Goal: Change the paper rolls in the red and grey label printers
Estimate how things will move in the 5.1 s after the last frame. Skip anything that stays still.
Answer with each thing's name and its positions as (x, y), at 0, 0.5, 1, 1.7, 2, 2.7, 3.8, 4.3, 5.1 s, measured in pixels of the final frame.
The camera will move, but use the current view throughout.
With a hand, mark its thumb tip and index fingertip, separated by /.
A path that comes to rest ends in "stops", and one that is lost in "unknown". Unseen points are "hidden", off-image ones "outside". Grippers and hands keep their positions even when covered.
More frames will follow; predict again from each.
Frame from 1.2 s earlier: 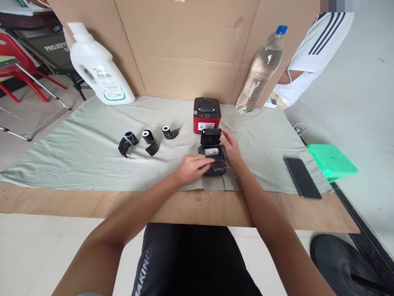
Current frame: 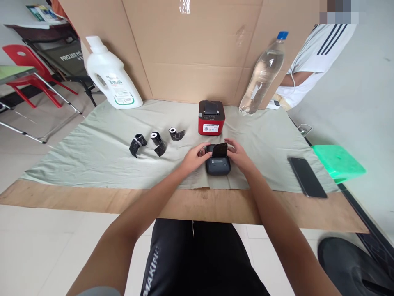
grey label printer: (218, 161) (217, 158) (229, 145) (243, 130) stops
red label printer: (211, 118) (211, 118) (211, 118) (213, 119) (216, 139) (214, 148) stops
left hand: (211, 153)/(211, 145) (209, 151)/(211, 144) (209, 154)/(210, 145) (204, 132)/(202, 111) (201, 161)/(200, 133) (191, 162)/(201, 153) (195, 163)/(200, 145) (201, 164)/(204, 141) (201, 171)/(209, 167)
right hand: (223, 150)/(224, 141) (210, 167)/(227, 147) unknown

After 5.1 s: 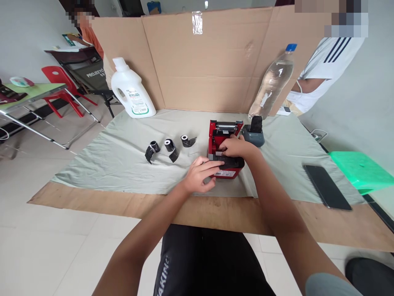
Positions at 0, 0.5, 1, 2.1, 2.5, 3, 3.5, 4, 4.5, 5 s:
black paper roll: (185, 141) (185, 141) (185, 141) (185, 141) (185, 141) (185, 141) (185, 141) (185, 140) (210, 134) (229, 125)
black paper roll: (222, 152) (210, 152) (200, 152) (192, 146) (194, 147) (195, 138) (181, 150) (184, 153) stops
left hand: (213, 178)/(220, 174) (203, 159)/(200, 153) (198, 153)/(196, 150) (193, 148)/(195, 147) (193, 148)/(196, 144) (205, 166)/(206, 161) (203, 170)/(207, 168) (203, 169)/(206, 168) (203, 171)/(207, 170) (229, 131)/(235, 119)
right hand: (226, 155)/(226, 157) (214, 151)/(211, 154) (204, 153)/(200, 156) (199, 146)/(194, 143) (198, 146)/(194, 143) (199, 138)/(197, 132) (181, 150)/(183, 147) (189, 143)/(181, 142) (205, 130)/(215, 135) (224, 124)/(237, 130)

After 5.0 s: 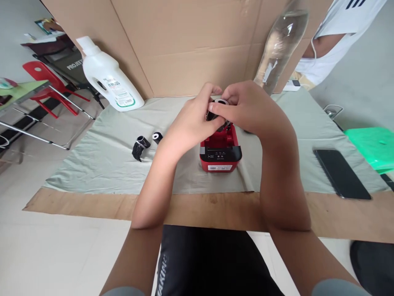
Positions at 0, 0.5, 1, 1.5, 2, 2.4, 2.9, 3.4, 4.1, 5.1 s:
black paper roll: (219, 109) (203, 104) (201, 96) (203, 115) (213, 125) (218, 138) (213, 137) hidden hidden hidden
left hand: (219, 118)/(227, 100) (210, 95)/(197, 95) (202, 83)/(188, 88) (206, 127)/(202, 109) (211, 132)/(206, 128) (207, 134)/(203, 133) (211, 135)/(206, 139) (205, 145)/(203, 152) (209, 150)/(212, 157) (208, 148)/(202, 141)
right hand: (211, 109)/(229, 116) (211, 103)/(215, 116) (206, 107)/(208, 113) (210, 123)/(209, 122) unknown

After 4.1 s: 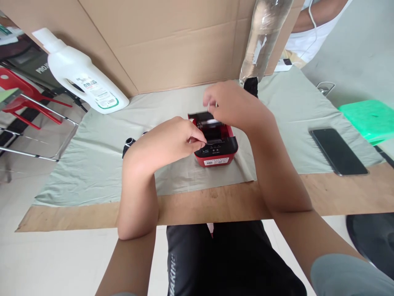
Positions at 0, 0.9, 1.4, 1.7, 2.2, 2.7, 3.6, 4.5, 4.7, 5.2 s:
grey label printer: (249, 90) (249, 90) (249, 90) (249, 90) (248, 103) (222, 133) (213, 147) (212, 148) (210, 150) (208, 149)
red label printer: (215, 141) (214, 140) (205, 112) (202, 98) stops
left hand: (202, 145)/(207, 152) (202, 143)/(194, 136) unknown
right hand: (209, 112)/(208, 114) (223, 131)/(220, 118) (208, 128)/(214, 103) (200, 107)/(205, 90) (237, 116)/(258, 97) (217, 143)/(235, 117) (207, 162)/(225, 134) (206, 163)/(224, 138) stops

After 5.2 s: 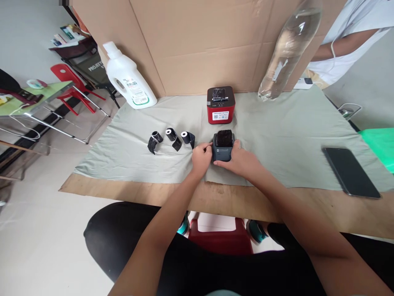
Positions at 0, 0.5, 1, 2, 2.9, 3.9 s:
left hand: (208, 147)/(215, 144) (208, 147)/(215, 143) (209, 148)/(215, 142) (211, 146)/(216, 136) (215, 149)/(222, 156) (214, 151)/(221, 157)
right hand: (215, 161)/(236, 142) (218, 161)/(237, 141) (219, 160)/(236, 140) (222, 154)/(235, 133) (233, 142)/(234, 127) (221, 143)/(223, 138)

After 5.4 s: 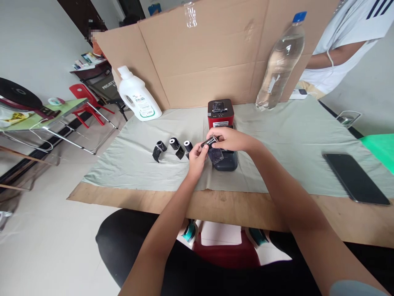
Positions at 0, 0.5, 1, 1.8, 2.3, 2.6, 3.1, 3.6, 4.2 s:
grey label printer: (225, 160) (225, 160) (225, 160) (225, 160) (225, 160) (225, 160) (225, 160) (225, 160) (217, 155)
black paper roll: (209, 142) (206, 140) (200, 131) (163, 161) stops
black paper roll: (174, 144) (174, 144) (174, 144) (174, 144) (184, 130) (206, 165) (214, 169) (224, 142) (222, 146)
left hand: (208, 144)/(208, 144) (210, 146)/(204, 141) (214, 164)/(208, 167) (232, 251)/(236, 251) (225, 226)/(221, 231) (204, 175)/(205, 164) (211, 172)/(210, 164) (219, 185)/(224, 174) (214, 181)/(221, 180)
right hand: (212, 146)/(209, 142) (208, 141)/(208, 140) (201, 134)/(200, 131) (171, 140)/(163, 140) (186, 125)/(189, 132) (209, 160)/(213, 167) (216, 172)/(208, 167) (227, 145)/(221, 141) (225, 136)/(226, 124)

